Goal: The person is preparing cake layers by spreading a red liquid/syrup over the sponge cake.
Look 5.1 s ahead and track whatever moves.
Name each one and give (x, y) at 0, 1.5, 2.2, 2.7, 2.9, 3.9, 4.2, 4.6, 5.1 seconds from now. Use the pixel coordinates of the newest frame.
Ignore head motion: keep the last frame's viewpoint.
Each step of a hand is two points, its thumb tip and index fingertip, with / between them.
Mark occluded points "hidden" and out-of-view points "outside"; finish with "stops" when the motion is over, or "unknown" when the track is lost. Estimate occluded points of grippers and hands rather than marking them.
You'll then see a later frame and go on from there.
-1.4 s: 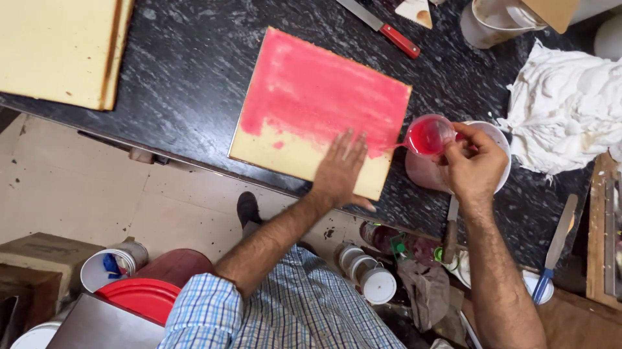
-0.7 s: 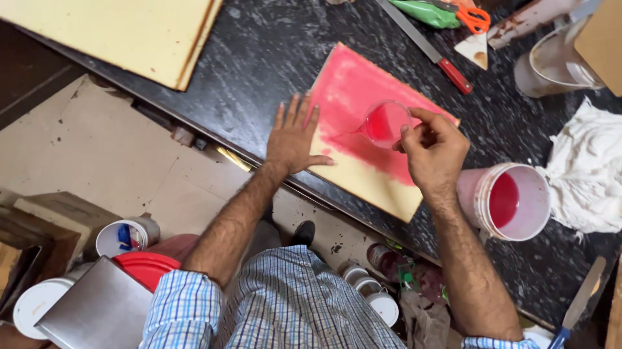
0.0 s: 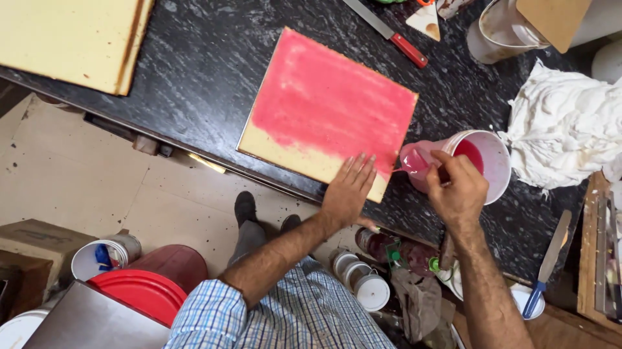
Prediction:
small clear plastic cup: (419, 159) (455, 54) (452, 170) (469, 169) (491, 175) (381, 171) (335, 148) (259, 110) (258, 95)
left hand: (372, 230)/(369, 165) (337, 126)/(311, 63) (382, 204)/(352, 147) (311, 166)/(261, 170) (299, 157)/(257, 163) (374, 206)/(314, 180) (350, 199)/(290, 167) (286, 165)/(226, 141) (274, 151)/(212, 120)
right hand: (431, 165)/(434, 152) (472, 74)/(485, 73) (453, 179)/(445, 163) (493, 175)/(483, 156) (512, 182)/(504, 160) (395, 168)/(390, 150) (350, 144)/(344, 127) (273, 107)/(265, 86) (274, 93)/(266, 76)

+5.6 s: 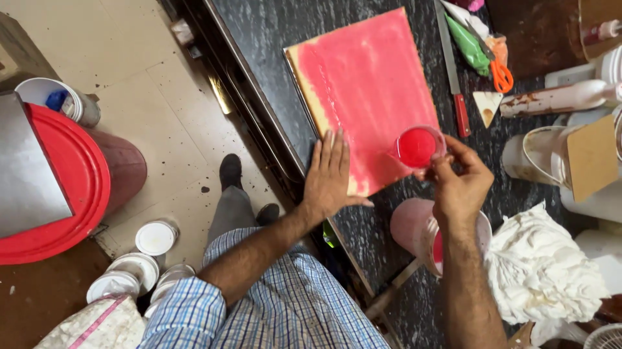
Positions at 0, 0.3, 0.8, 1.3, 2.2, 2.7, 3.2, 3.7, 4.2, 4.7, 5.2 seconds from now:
small clear plastic cup: (419, 147) (414, 170) (384, 118) (355, 35) (384, 135) (393, 142) (369, 69) (438, 36) (427, 5) (472, 65) (435, 160)
left hand: (370, 205)/(343, 141) (373, 215)/(332, 162) (367, 166)/(315, 122) (343, 97)/(285, 55) (363, 176)/(313, 125) (363, 174)/(311, 130) (343, 124)/(291, 73) (347, 120)/(350, 53) (333, 99)/(338, 30) (369, 105)/(390, 39) (303, 123)/(332, 64)
right hand: (437, 154)/(440, 139) (431, 177)/(436, 160) (401, 123)/(407, 106) (371, 41)/(376, 19) (399, 143)/(406, 126) (406, 151)/(413, 136) (385, 79)/(393, 61) (455, 47)/(464, 32) (446, 15)/(457, 2) (481, 79)/(498, 71) (441, 169)/(454, 164)

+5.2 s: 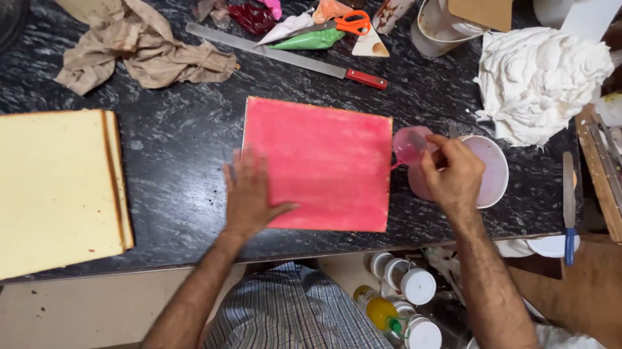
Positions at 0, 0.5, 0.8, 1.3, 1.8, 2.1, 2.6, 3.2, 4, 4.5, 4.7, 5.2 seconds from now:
small clear plastic cup: (413, 145) (418, 152) (461, 164) (431, 180) (451, 187) (443, 201) (346, 212) (317, 138) (365, 180) (377, 107) (396, 136) (383, 159)
left hand: (302, 211)/(272, 155) (298, 204)/(257, 157) (313, 217)/(278, 166) (256, 251)/(211, 198) (273, 256)/(221, 212) (294, 250)/(248, 201) (294, 236)/(252, 178) (286, 196)/(251, 143) (316, 247)/(286, 180) (314, 158)/(268, 96) (325, 192)/(297, 123) (333, 225)/(292, 168)
right hand: (424, 147)/(429, 134) (423, 168)/(428, 170) (472, 168)/(480, 156) (434, 192)/(421, 176) (474, 196)/(466, 175) (464, 208)/(460, 186) (366, 213)/(364, 195) (336, 142)/(334, 124) (386, 181)/(384, 164) (396, 118)/(397, 100) (413, 145)/(415, 124) (399, 167)/(402, 151)

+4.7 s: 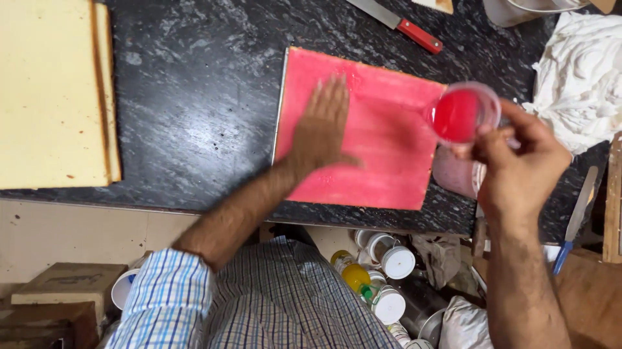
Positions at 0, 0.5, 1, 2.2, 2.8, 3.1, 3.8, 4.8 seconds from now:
small clear plastic cup: (465, 114) (441, 140) (481, 124) (476, 172) (517, 103) (503, 170) (503, 59) (450, 139)
left hand: (362, 167)/(341, 86) (366, 202)/(329, 137) (384, 168)/(363, 92) (395, 238)/(387, 162) (397, 209)/(406, 134) (360, 231)/(368, 156) (306, 201)/(267, 137) (307, 187)/(266, 129)
right hand: (486, 127)/(492, 103) (459, 151)/(465, 132) (503, 138)/(514, 119) (496, 182)/(512, 169) (529, 119)/(544, 111) (513, 182)/(529, 178) (501, 77)/(511, 74) (458, 142)/(443, 127)

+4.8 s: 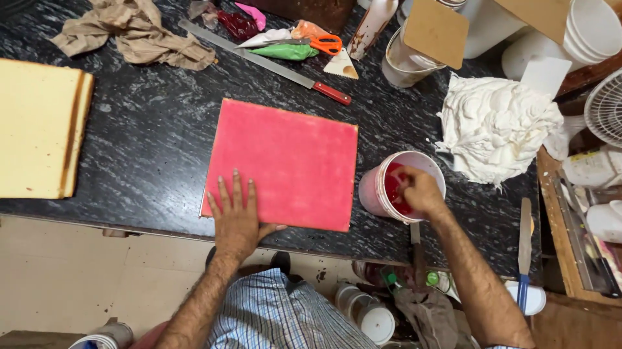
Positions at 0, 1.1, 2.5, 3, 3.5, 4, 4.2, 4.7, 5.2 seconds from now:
small clear plastic cup: (400, 184) (321, 192) (269, 156) (303, 113) (317, 181) (341, 129) (343, 125) (382, 151) (371, 235)
left hand: (285, 227)/(250, 180) (291, 242)/(242, 206) (245, 235)/(217, 173) (261, 166)/(221, 108) (285, 244)/(252, 187) (306, 220)/(283, 156) (295, 199)/(262, 141) (314, 266)/(315, 196) (258, 259)/(231, 200)
right hand: (406, 186)/(394, 175) (335, 192)/(332, 176) (283, 152)/(285, 137) (317, 122)/(319, 104) (330, 186)/(333, 171) (354, 133)/(357, 118) (358, 131)/(363, 118) (395, 159)/(401, 146) (385, 245)/(393, 231)

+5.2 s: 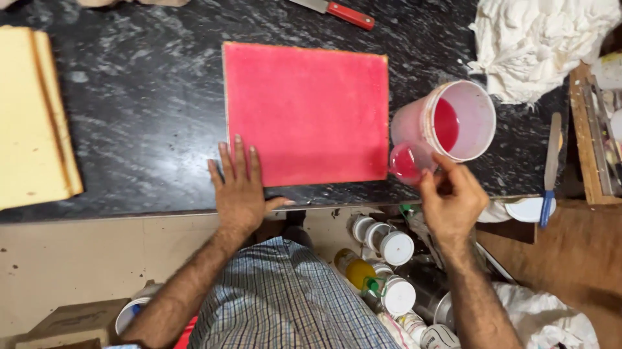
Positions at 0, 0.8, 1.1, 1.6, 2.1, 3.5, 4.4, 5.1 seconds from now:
small clear plastic cup: (412, 162) (403, 160) (389, 112) (392, 125) (387, 62) (446, 97) (494, 123) (527, 128)
white plastic syrup bucket: (447, 121) (447, 121) (447, 121) (447, 121) (447, 121) (425, 106) (501, 110) (531, 123)
left hand: (291, 203)/(252, 147) (355, 222)/(337, 164) (298, 203)/(256, 150) (221, 199)/(179, 142) (36, 135)/outside (84, 155)/(14, 137) (159, 175)/(109, 168) (202, 160)/(143, 143)
right hand: (428, 170)/(438, 154) (412, 170)/(424, 154) (402, 123)/(412, 106) (403, 129)/(413, 113) (393, 73)/(405, 59) (481, 91)/(482, 91) (534, 136)/(536, 127) (543, 168)/(539, 159)

